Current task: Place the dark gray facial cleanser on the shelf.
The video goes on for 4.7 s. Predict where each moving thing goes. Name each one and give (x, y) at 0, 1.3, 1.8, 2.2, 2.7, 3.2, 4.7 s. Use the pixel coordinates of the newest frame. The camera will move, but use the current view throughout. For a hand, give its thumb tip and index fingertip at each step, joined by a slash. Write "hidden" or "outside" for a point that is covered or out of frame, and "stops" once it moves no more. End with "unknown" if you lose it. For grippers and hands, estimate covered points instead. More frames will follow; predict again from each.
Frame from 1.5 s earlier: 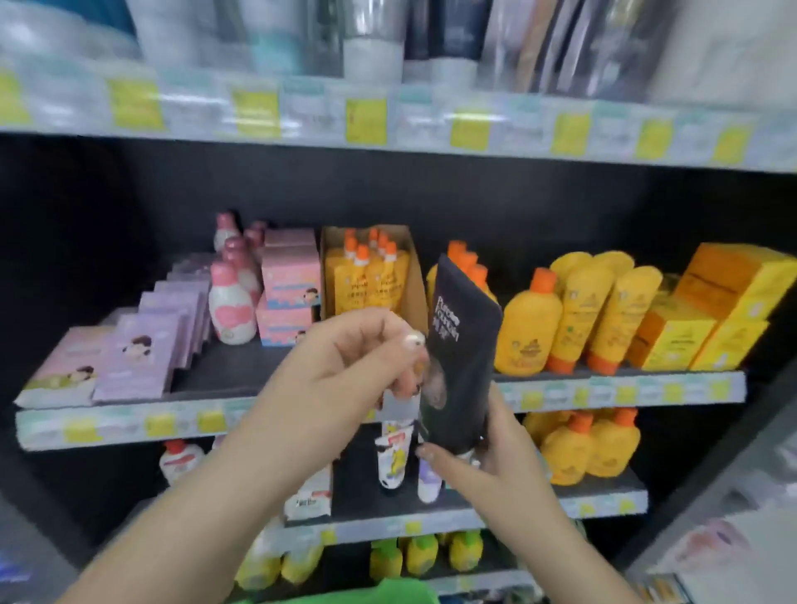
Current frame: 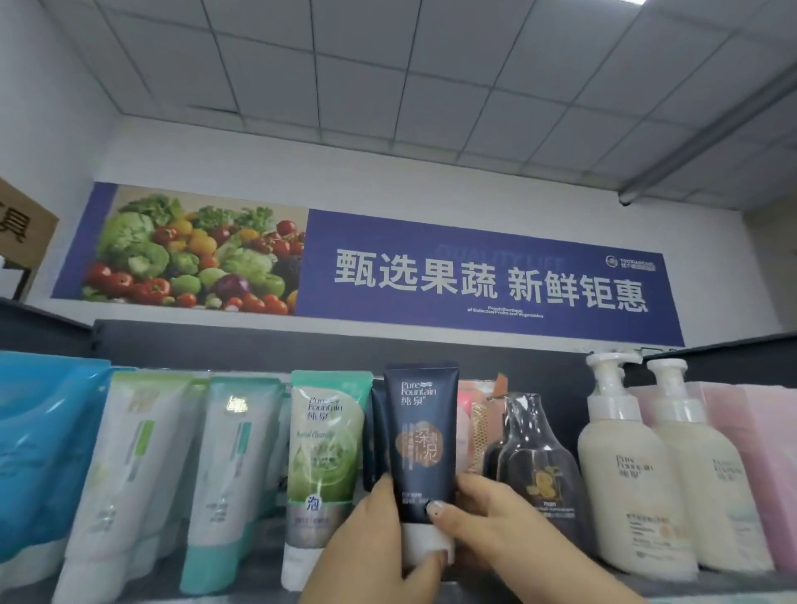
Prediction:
dark gray facial cleanser tube: (423, 461) (420, 471) (418, 470) (414, 467) (414, 476) stops
left hand: (450, 538)/(425, 449) (416, 507)/(394, 448) (410, 509)/(398, 492) (402, 515)/(379, 454) (399, 529)/(378, 454) outside unknown
right hand: (420, 511)/(413, 485) (431, 524)/(430, 478) (425, 541)/(429, 475) (420, 541)/(427, 482) (449, 520)/(440, 465) outside unknown

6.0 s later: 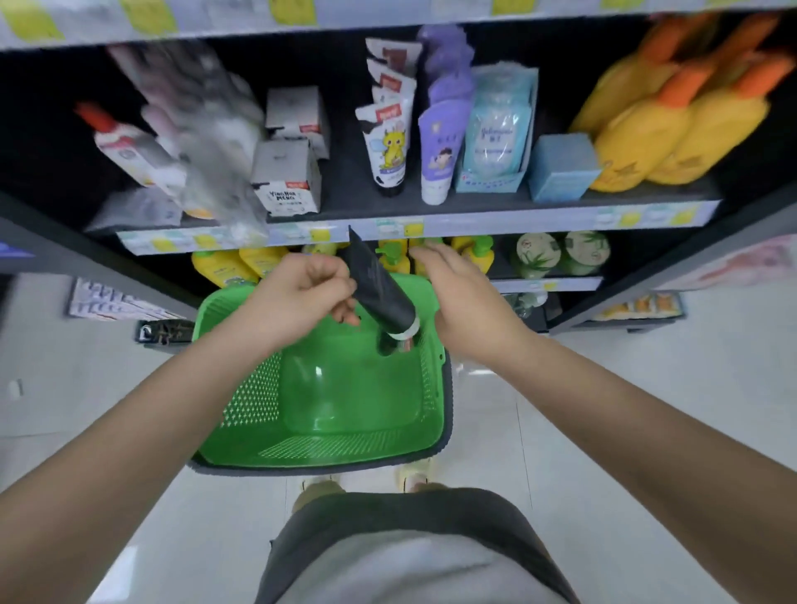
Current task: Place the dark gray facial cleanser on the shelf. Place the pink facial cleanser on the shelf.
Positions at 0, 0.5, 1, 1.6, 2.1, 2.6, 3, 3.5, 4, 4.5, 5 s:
dark gray facial cleanser tube: (384, 293) (424, 36) hidden hidden hidden hidden hidden hidden hidden hidden hidden
left hand: (349, 283)/(343, 301) outside unknown
right hand: (443, 310)/(413, 239) (379, 187)/(421, 88) unknown

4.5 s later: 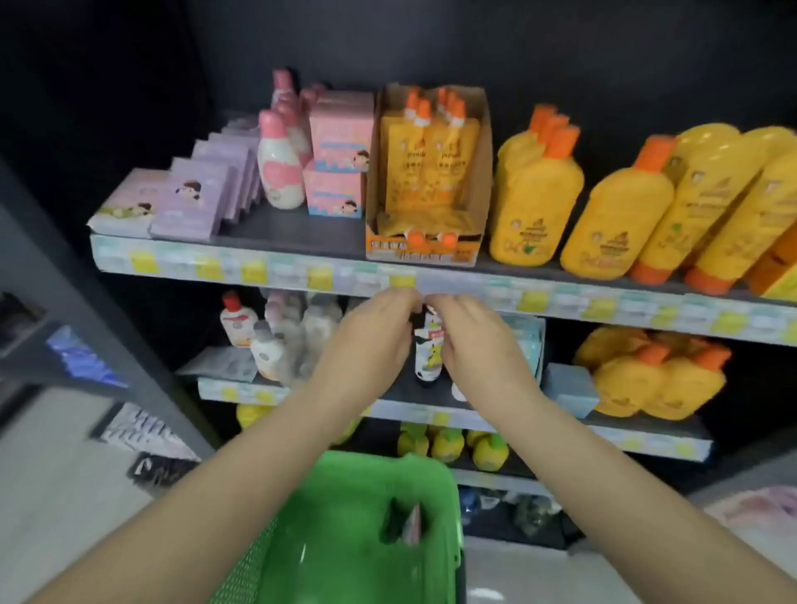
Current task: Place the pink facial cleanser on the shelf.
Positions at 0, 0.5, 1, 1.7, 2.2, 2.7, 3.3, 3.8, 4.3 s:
dark gray facial cleanser tube: (394, 522) (394, 522) (394, 522) (400, 517) (399, 505) (434, 426) (565, 216) hidden outside
left hand: (404, 312)/(414, 299) (349, 483)/(365, 470) (383, 546)/(399, 520) (388, 530)/(387, 533) (405, 498)/(399, 501) (453, 397)/(436, 404) (523, 232)/(515, 151) unknown
right hand: (457, 342)/(426, 300) (437, 498)/(419, 439) (455, 546)/(437, 494) (453, 527)/(440, 485) (445, 538)/(434, 484) (407, 462)/(437, 404) (485, 309)/(519, 237) outside outside

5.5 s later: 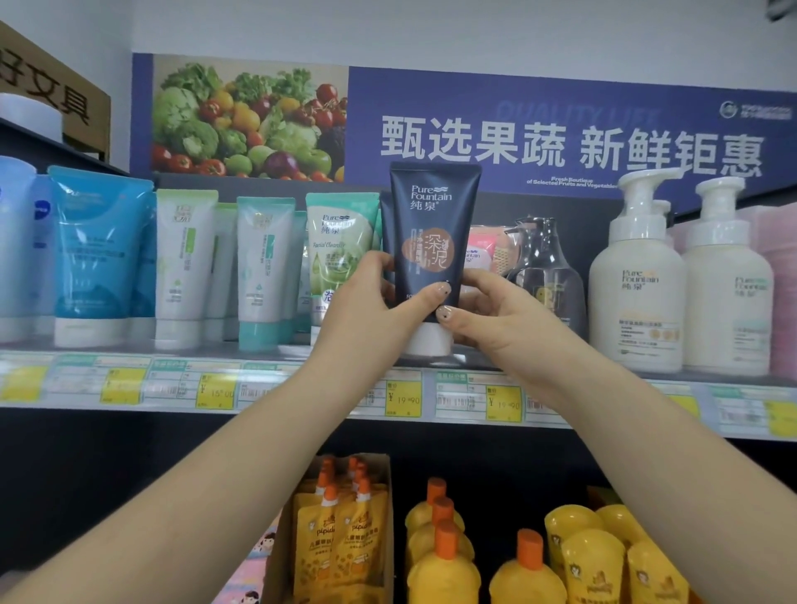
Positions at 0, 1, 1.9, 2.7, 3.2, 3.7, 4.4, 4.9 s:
dark gray facial cleanser tube: (431, 255) (425, 255) (414, 257) (414, 258) (413, 262) (412, 270) stops
left hand: (443, 278)/(413, 262) (427, 305)/(408, 273) (417, 304)/(401, 278) (413, 299)/(407, 288) (416, 304)/(402, 291) (413, 299)/(397, 281) (415, 340)/(390, 251) outside/(373, 497)
right hand: (433, 310)/(432, 272) (430, 311)/(435, 266) (419, 306)/(425, 265) (419, 306)/(430, 266) (420, 312)/(431, 268) (416, 310)/(427, 269) (418, 336)/(457, 250) outside/(401, 502)

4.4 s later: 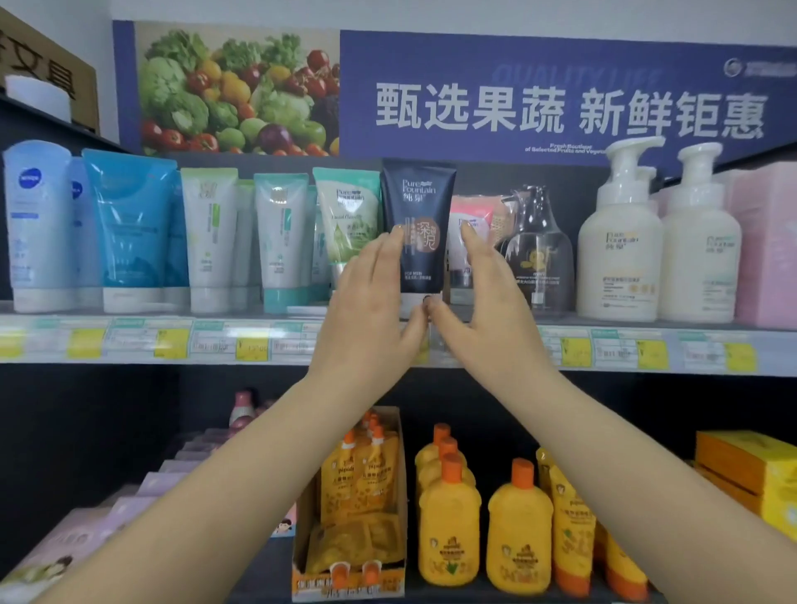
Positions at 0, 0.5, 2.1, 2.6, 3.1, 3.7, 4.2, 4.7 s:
pink facial cleanser tube: hidden hidden outside outside outside outside outside (457, 522)
left hand: (423, 297)/(400, 219) (395, 512)/(391, 428) outside unknown
right hand: (426, 293)/(459, 216) (403, 521)/(414, 432) outside outside outside outside outside outside/(427, 520)

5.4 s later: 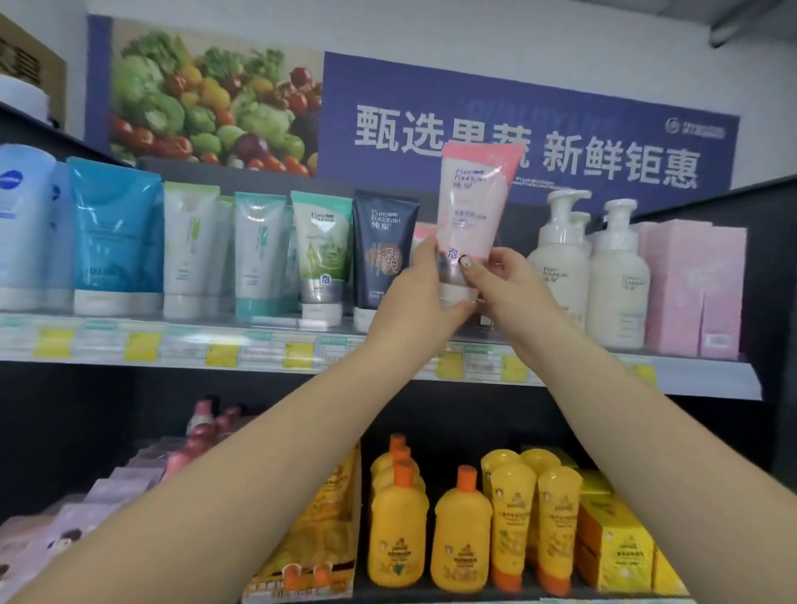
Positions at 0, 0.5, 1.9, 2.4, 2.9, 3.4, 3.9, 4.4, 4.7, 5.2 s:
pink facial cleanser tube: (470, 222) (455, 248) (452, 263) stops
left hand: (475, 295)/(445, 231) (466, 308)/(431, 257) (453, 303)/(421, 257) (454, 298)/(418, 255) (453, 297)/(440, 238) (454, 300)/(448, 249) (452, 308)/(439, 250) (394, 391)/(403, 328) (309, 414)/(326, 345) (167, 369)/(188, 291)
right hand: (459, 256)/(463, 252) (454, 282)/(446, 275) (446, 300)/(450, 285) (446, 299)/(454, 278) (446, 298)/(456, 276) (450, 296)/(461, 264) (449, 292)/(471, 260) (396, 367)/(418, 308) (333, 396)/(349, 321) (219, 351)/(231, 276)

